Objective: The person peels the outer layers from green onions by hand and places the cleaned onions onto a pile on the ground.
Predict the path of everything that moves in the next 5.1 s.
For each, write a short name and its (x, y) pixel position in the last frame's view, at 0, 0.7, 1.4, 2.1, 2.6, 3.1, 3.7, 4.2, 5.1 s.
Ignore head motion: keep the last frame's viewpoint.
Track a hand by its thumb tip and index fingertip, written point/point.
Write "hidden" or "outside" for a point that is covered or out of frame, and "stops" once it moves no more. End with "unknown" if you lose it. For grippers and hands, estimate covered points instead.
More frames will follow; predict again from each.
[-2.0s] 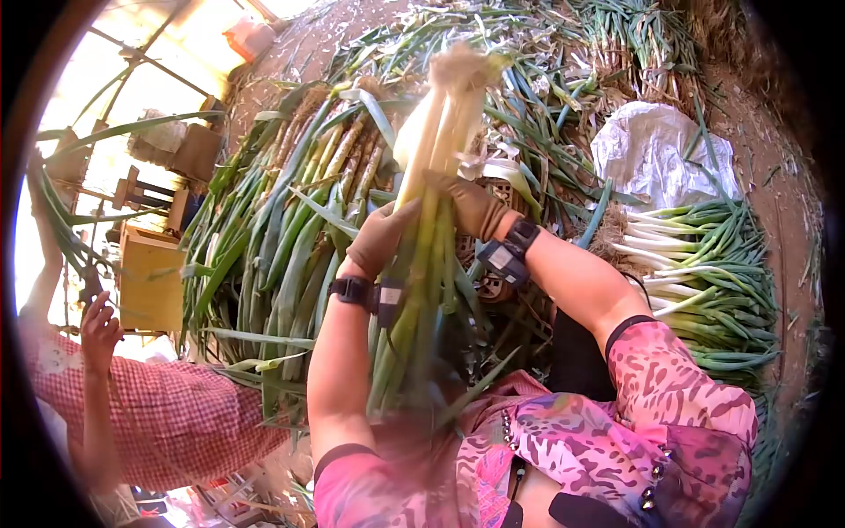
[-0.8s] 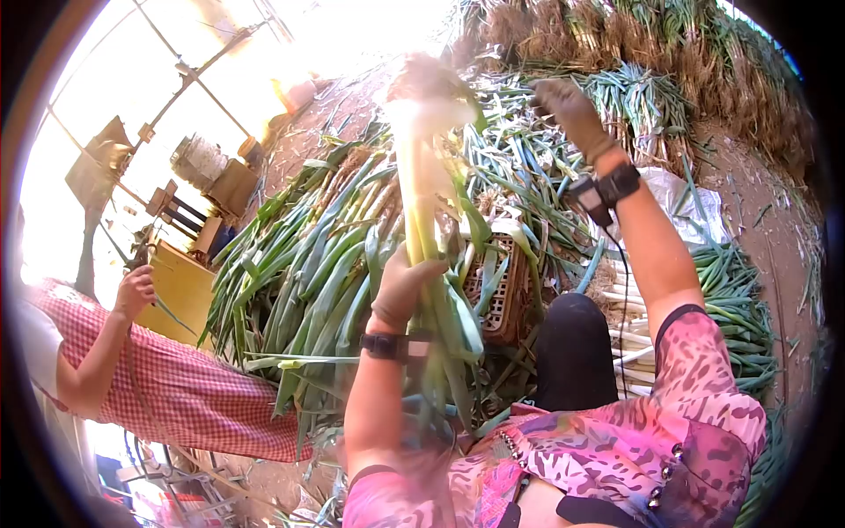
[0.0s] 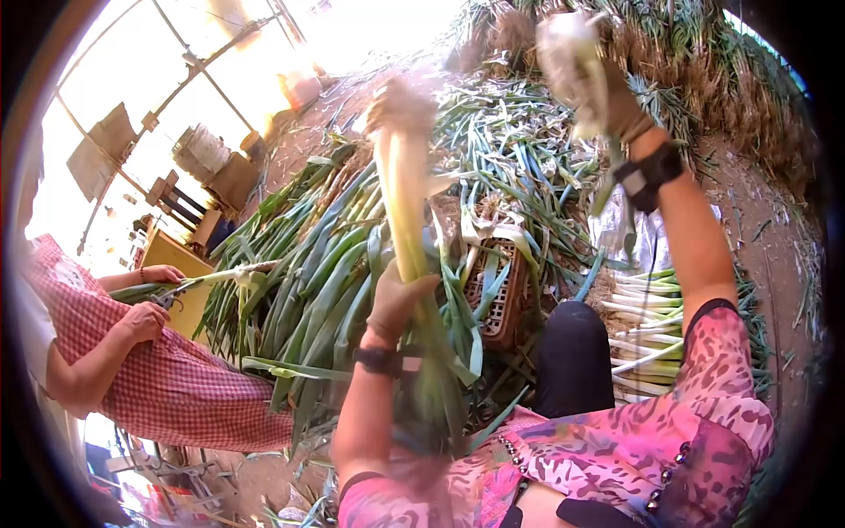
bunch of green onions: (412, 264) (451, 263) (436, 292) (429, 299) (430, 314) (410, 311) (398, 300) (387, 277) (397, 298)
handful of onion peels: (581, 79) (432, 153) (454, 138) (510, 92) (512, 98) (427, 245) (440, 105) (433, 195) (513, 295)
left hand: (434, 276)/(426, 265) (480, 283)/(482, 267) (451, 314)/(444, 305) (443, 318)/(438, 310) (443, 341)/(448, 334) (439, 347)/(447, 335) (409, 344)/(424, 332) (399, 336)/(421, 329) (414, 313)/(419, 312)
right hand: (567, 71)/(562, 58) (419, 156)/(408, 127) (419, 143)/(424, 109) (513, 106)/(503, 90) (505, 70)/(515, 70) (395, 222)/(379, 204) (440, 85)/(419, 88) (405, 192)/(391, 182) (543, 292)/(532, 284)

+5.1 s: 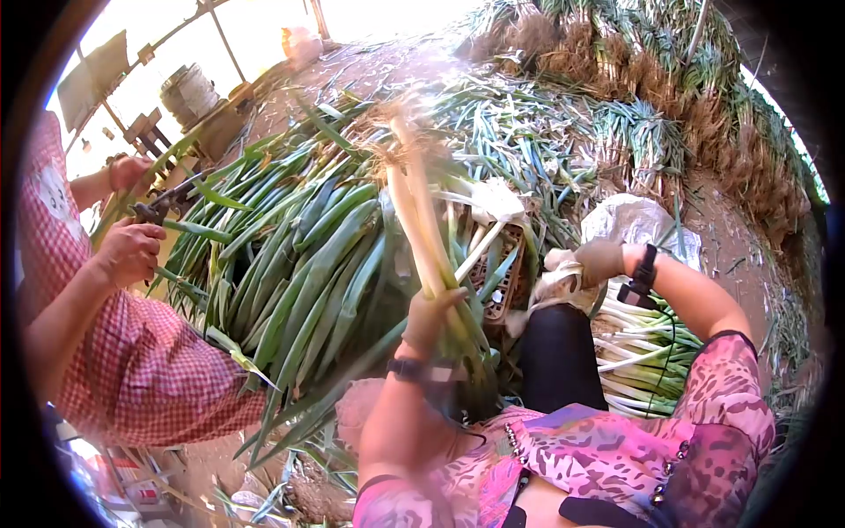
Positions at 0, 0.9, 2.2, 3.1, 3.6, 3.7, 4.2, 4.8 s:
bunch of green onions: (437, 271) (455, 274) (686, 376) hidden hidden hidden hidden hidden
bunch of green onions: (473, 257) (473, 257) (444, 294) (319, 219) (363, 299) (368, 303) (284, 342) (441, 284)
left hand: (459, 291)/(461, 291) (486, 279)/(484, 260) (478, 312)/(468, 298) (395, 234)/(388, 233) (407, 302)/(403, 312) (411, 301)/(409, 309) (350, 352)/(349, 346) (521, 283)/(507, 279)
right hand: (589, 284)/(574, 274) (477, 268)/(470, 227) (689, 365)/(686, 376) (577, 235)/(568, 238) (458, 241)/(466, 245) (463, 233)/(468, 235) (454, 227)/(456, 230) (487, 230)/(479, 235)

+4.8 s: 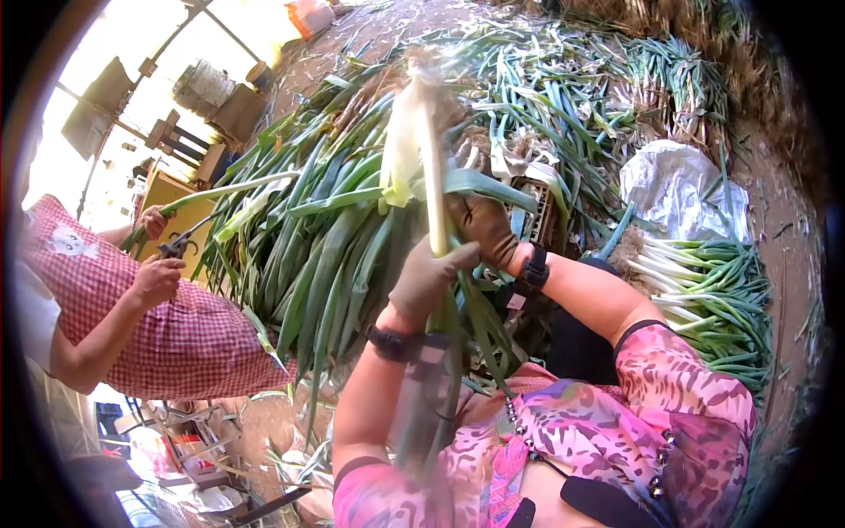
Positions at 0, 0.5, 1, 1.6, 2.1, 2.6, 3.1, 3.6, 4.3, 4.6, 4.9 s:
bunch of green onions: (438, 244) (425, 272) (425, 273) (438, 269) (435, 307) (377, 244) (468, 206) (451, 216) (418, 190) (414, 219) (439, 232)
left hand: (476, 253)/(469, 248) (441, 297)/(446, 280) (440, 310)/(445, 290) (433, 318)/(432, 293) (431, 355)/(434, 336) (393, 260)/(393, 252) (475, 220)/(474, 219) (456, 254)/(460, 256) (441, 203)/(441, 193) (437, 251)/(436, 238) (451, 278)/(448, 258)
right hand: (450, 200)/(449, 203) (555, 113)/(547, 127) (549, 109)/(541, 118) (497, 126)/(490, 127) (560, 99)/(562, 121) (538, 232)/(543, 236) (598, 73)/(595, 56) (475, 172)/(473, 171) (419, 254)/(426, 237) (491, 123)/(523, 82) (558, 33)/(555, 42)

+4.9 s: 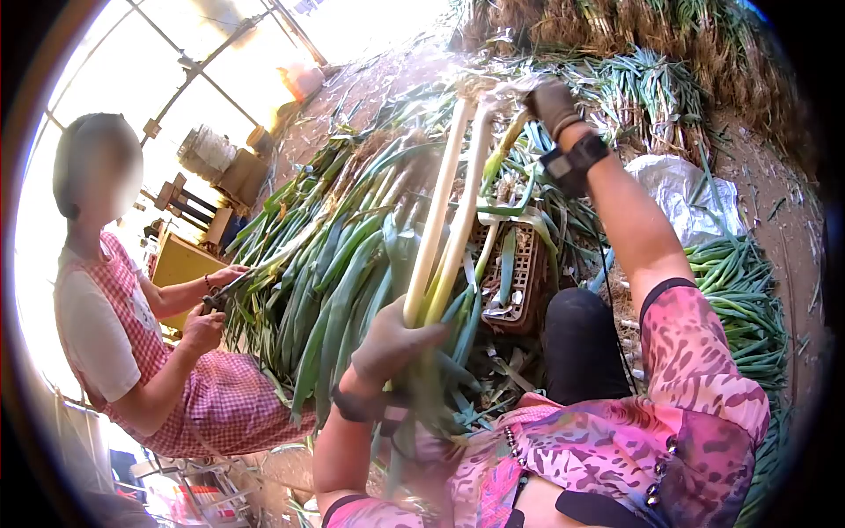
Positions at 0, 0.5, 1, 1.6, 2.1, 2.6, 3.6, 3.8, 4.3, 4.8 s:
bunch of green onions: (426, 290) (407, 284) (428, 291) (493, 277) (676, 338) (694, 345) (682, 329) (680, 302) hidden hidden
bunch of green onions: hidden hidden hidden hidden (481, 271) (481, 271) (484, 266) (488, 255) (427, 221) (500, 222)
left hand: (444, 329)/(440, 312) (431, 305)/(428, 295) (447, 307)/(443, 294) (490, 256)/(479, 221) (408, 266)/(394, 251) (467, 327)/(464, 318) (495, 276)/(480, 270) (501, 264)/(496, 262) (434, 201)/(447, 214) (519, 245)/(509, 240)
right hand: (520, 81)/(519, 89) (501, 184)/(495, 178) (485, 72)/(488, 65) (484, 127)/(476, 117) (756, 137)/(760, 128) (706, 328)/(699, 336) (670, 326)/(670, 326) (629, 262)/(626, 265) (533, 158)/(531, 174) (509, 172)/(527, 171)

